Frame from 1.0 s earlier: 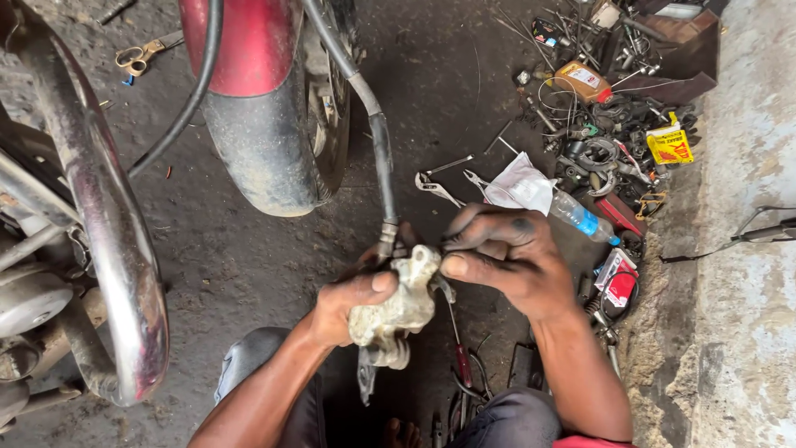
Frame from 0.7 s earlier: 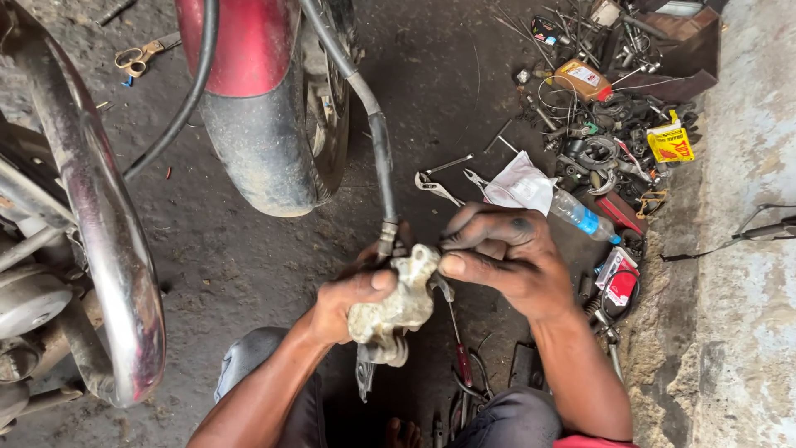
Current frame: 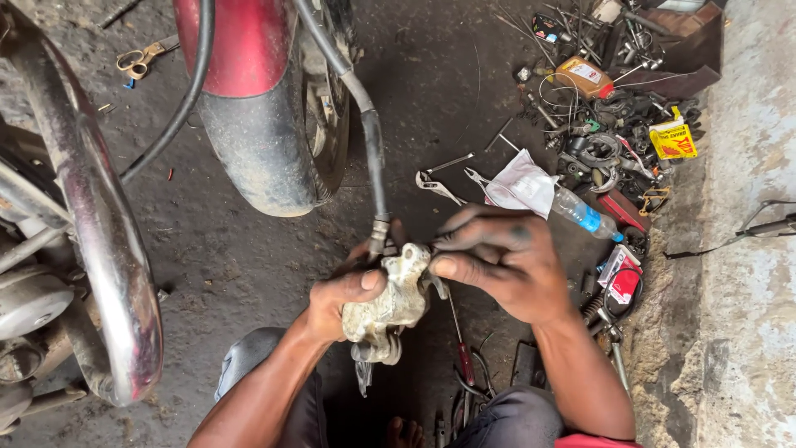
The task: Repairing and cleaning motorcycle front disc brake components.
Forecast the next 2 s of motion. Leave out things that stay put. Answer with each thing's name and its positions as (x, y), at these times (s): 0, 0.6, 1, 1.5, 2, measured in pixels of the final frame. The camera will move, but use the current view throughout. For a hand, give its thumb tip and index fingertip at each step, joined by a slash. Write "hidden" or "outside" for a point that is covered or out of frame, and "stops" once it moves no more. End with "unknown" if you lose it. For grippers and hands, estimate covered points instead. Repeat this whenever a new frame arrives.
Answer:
silver brake caliper with hose: (389, 302) (387, 286) (386, 291) (383, 301) (373, 300)
left hand: (375, 281)/(414, 250) (365, 253)/(418, 244) (369, 262)/(416, 249) (372, 270)/(403, 246) (360, 247)/(396, 245)
right hand: (441, 267)/(445, 257) (435, 253)/(444, 230) (435, 260)/(441, 239) (444, 265)/(439, 261) (434, 264)/(435, 277)

